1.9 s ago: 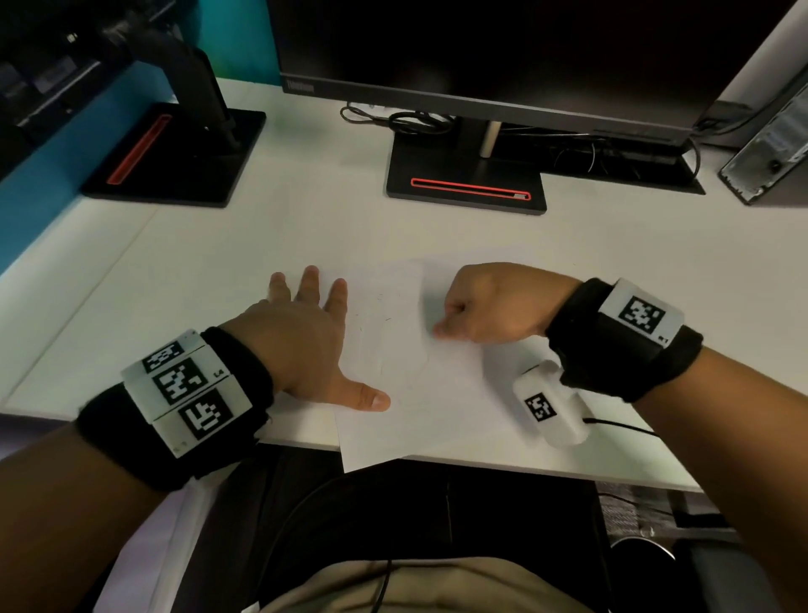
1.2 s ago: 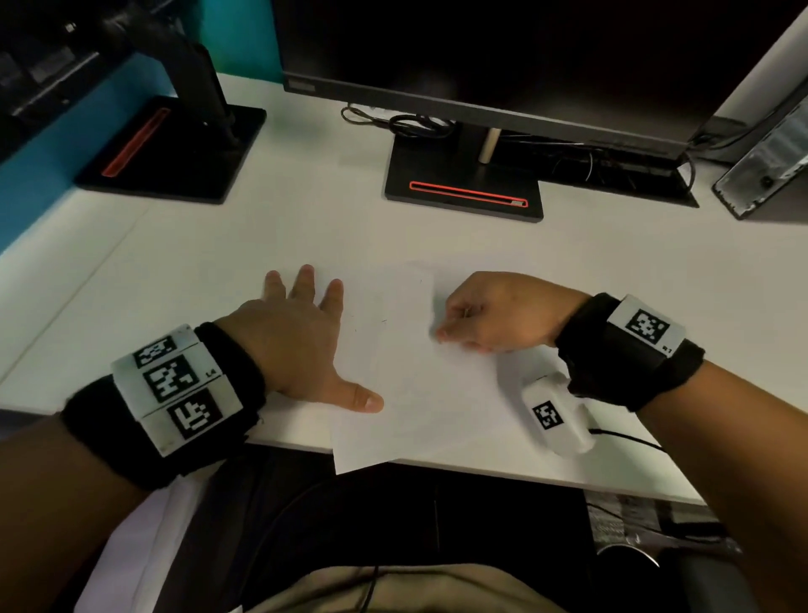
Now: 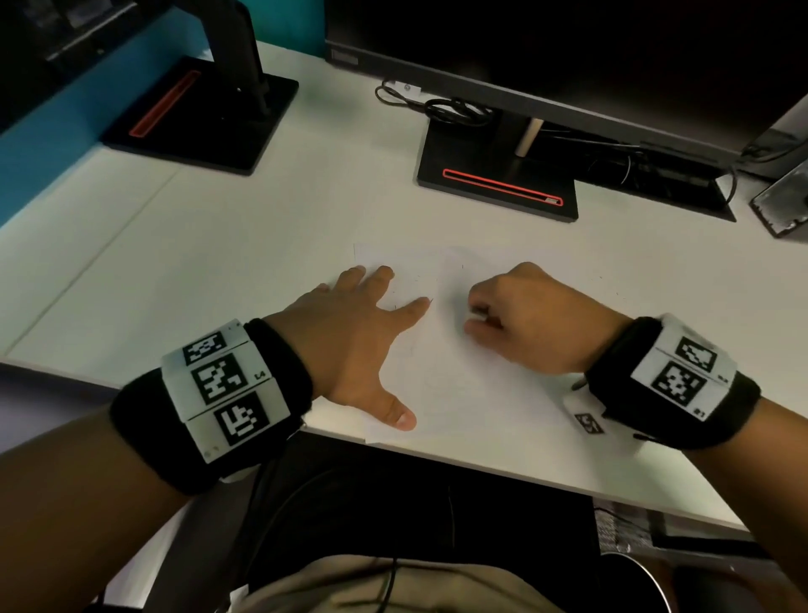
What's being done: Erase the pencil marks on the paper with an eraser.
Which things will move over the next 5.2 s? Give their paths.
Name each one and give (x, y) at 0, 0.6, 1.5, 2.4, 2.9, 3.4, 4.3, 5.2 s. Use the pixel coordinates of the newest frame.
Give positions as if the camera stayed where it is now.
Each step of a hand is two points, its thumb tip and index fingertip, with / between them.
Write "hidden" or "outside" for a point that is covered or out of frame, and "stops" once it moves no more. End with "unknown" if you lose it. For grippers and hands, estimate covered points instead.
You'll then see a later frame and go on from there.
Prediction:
small white eraser: (476, 317) (449, 333) (411, 354) (437, 374) (449, 366) (468, 357) (474, 353) (498, 371)
left hand: (412, 422)/(426, 294) (410, 422)/(400, 283) (412, 421)/(404, 282) (416, 421)/(440, 305) stops
right hand: (469, 320)/(501, 329) (441, 335)/(476, 343) (406, 352)/(438, 361) (434, 374)/(471, 381) (436, 365)/(473, 380) (455, 356)/(497, 369) (465, 355)/(507, 365) (488, 373)/(524, 385)

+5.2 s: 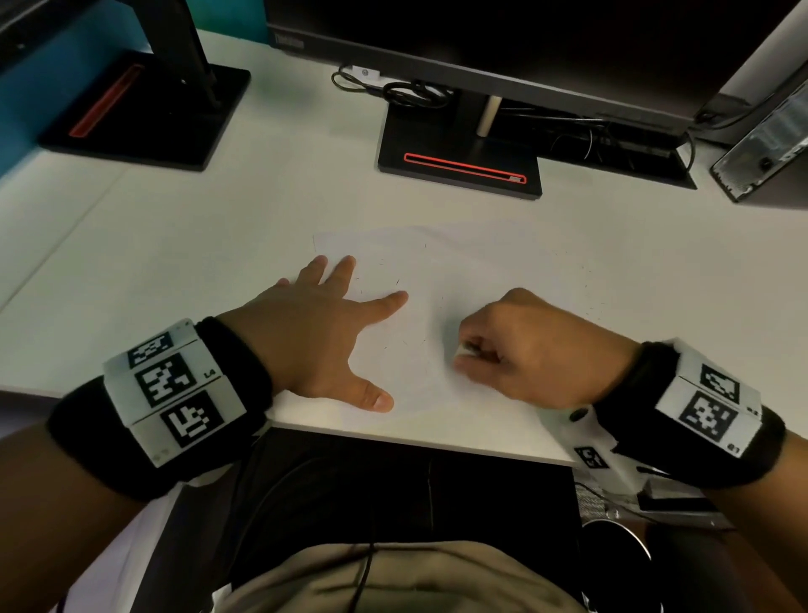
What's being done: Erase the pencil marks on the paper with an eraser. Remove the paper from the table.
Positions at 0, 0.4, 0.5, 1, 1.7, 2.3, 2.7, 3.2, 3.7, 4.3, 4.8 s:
white sheet of paper: (434, 319) (434, 319) (434, 319) (434, 319) (434, 319) (434, 319) (446, 311) (551, 188) (629, 178) (634, 161) (390, 171)
small white eraser: (465, 351) (445, 365) (429, 388) (403, 388) (451, 346) (567, 313) (582, 305) (696, 162) (786, 180) (806, 150) (431, 192)
left hand: (390, 406)/(403, 286) (393, 404)/(403, 286) (391, 404)/(402, 286) (391, 406)/(402, 287) (394, 408)/(402, 285) (367, 277)/(364, 212) (367, 228)/(375, 209) (459, 73)/(467, 67) (543, 59)/(550, 32) (532, 37)/(540, 6) (268, 118)/(268, 97)
right hand: (455, 354)/(491, 363) (437, 365)/(474, 375) (424, 385)/(461, 393) (393, 390)/(431, 398) (437, 353)/(485, 358) (564, 317)/(575, 345) (577, 307)/(591, 333) (700, 150)/(673, 165) (786, 178)/(768, 174) outside/(775, 148) (428, 198)/(448, 206)

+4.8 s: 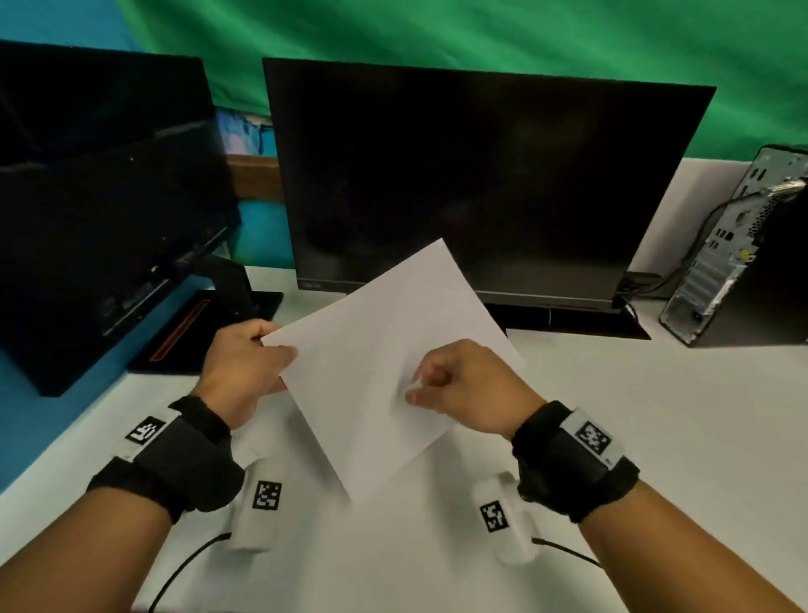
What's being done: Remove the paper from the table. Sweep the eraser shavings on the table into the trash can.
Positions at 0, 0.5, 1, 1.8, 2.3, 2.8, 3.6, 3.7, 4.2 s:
white sheet of paper: (385, 364) (246, 451) (258, 410) stops
small white eraser: (414, 386) (269, 424) (277, 420) (277, 420) (277, 420) (277, 420) (277, 420) (277, 420) hidden
dark eraser shavings: (550, 454) (550, 454) (550, 454) (550, 454) hidden hidden hidden (551, 498) hidden
left hand: (295, 347)/(295, 334) (140, 436)/(138, 403) unknown
right hand: (409, 395)/(426, 398) (260, 425)/(277, 422) unknown

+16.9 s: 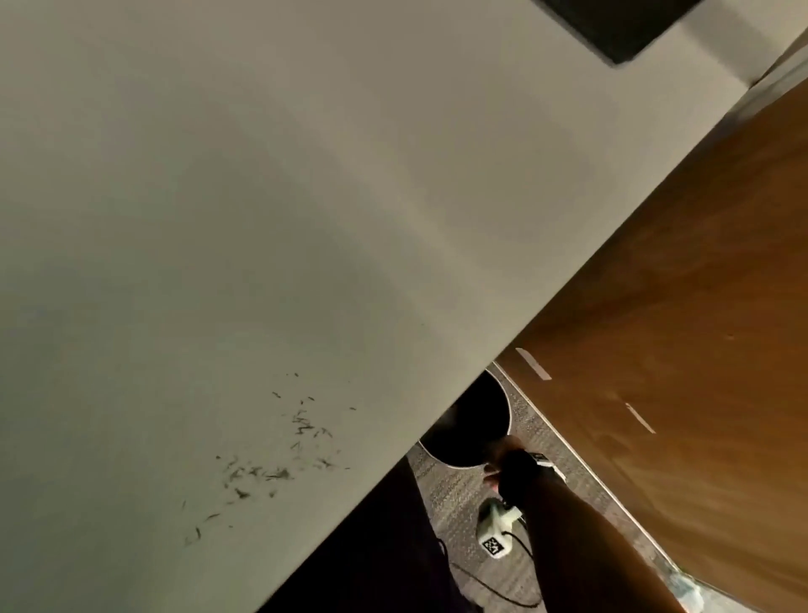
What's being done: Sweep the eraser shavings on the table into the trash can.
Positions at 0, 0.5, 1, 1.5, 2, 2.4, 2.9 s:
dark eraser shavings: (271, 461) (271, 461) (271, 461) (271, 461) (312, 445) hidden hidden
round metal-rimmed trash can: hidden hidden hidden (490, 434) (484, 492) (499, 527) (491, 524)

